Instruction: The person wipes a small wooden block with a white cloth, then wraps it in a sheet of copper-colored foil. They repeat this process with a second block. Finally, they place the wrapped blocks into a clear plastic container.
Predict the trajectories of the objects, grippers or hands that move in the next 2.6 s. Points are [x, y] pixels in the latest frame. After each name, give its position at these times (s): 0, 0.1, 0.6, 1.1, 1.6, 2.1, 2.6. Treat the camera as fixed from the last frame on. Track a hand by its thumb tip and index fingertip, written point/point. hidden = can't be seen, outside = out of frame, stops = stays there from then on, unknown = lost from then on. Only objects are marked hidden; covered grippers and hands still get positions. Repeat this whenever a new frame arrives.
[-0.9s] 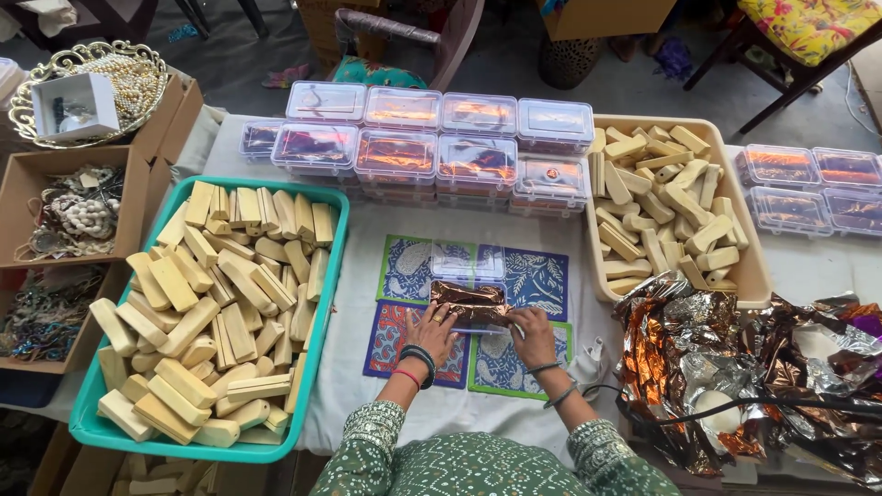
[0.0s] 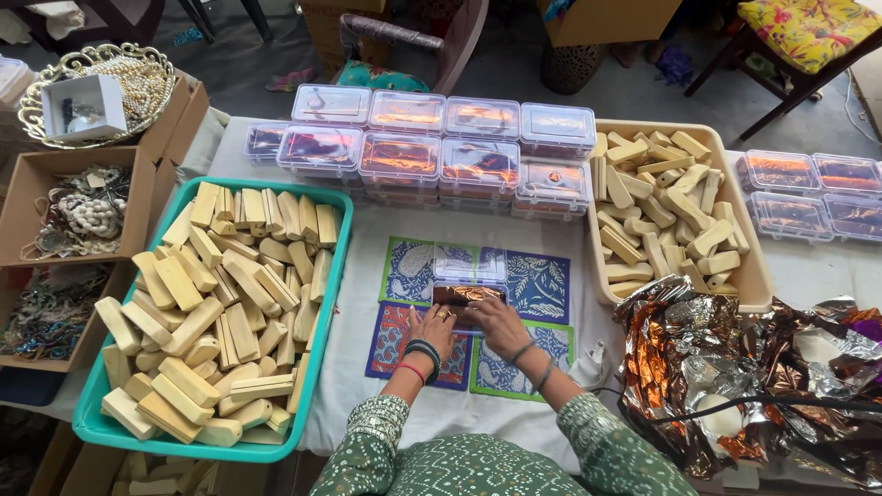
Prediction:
left hand: [453, 337]/[453, 315] [452, 337]/[453, 314] [452, 304]/[457, 286] [459, 308]/[453, 293] [454, 297]/[452, 284] [461, 304]/[460, 282] [458, 302]/[456, 295]
right hand: [486, 326]/[466, 308] [477, 321]/[458, 304] [469, 302]/[461, 290] [477, 302]/[473, 298] [478, 300]/[470, 290] [480, 304]/[472, 288] [479, 303]/[478, 287]

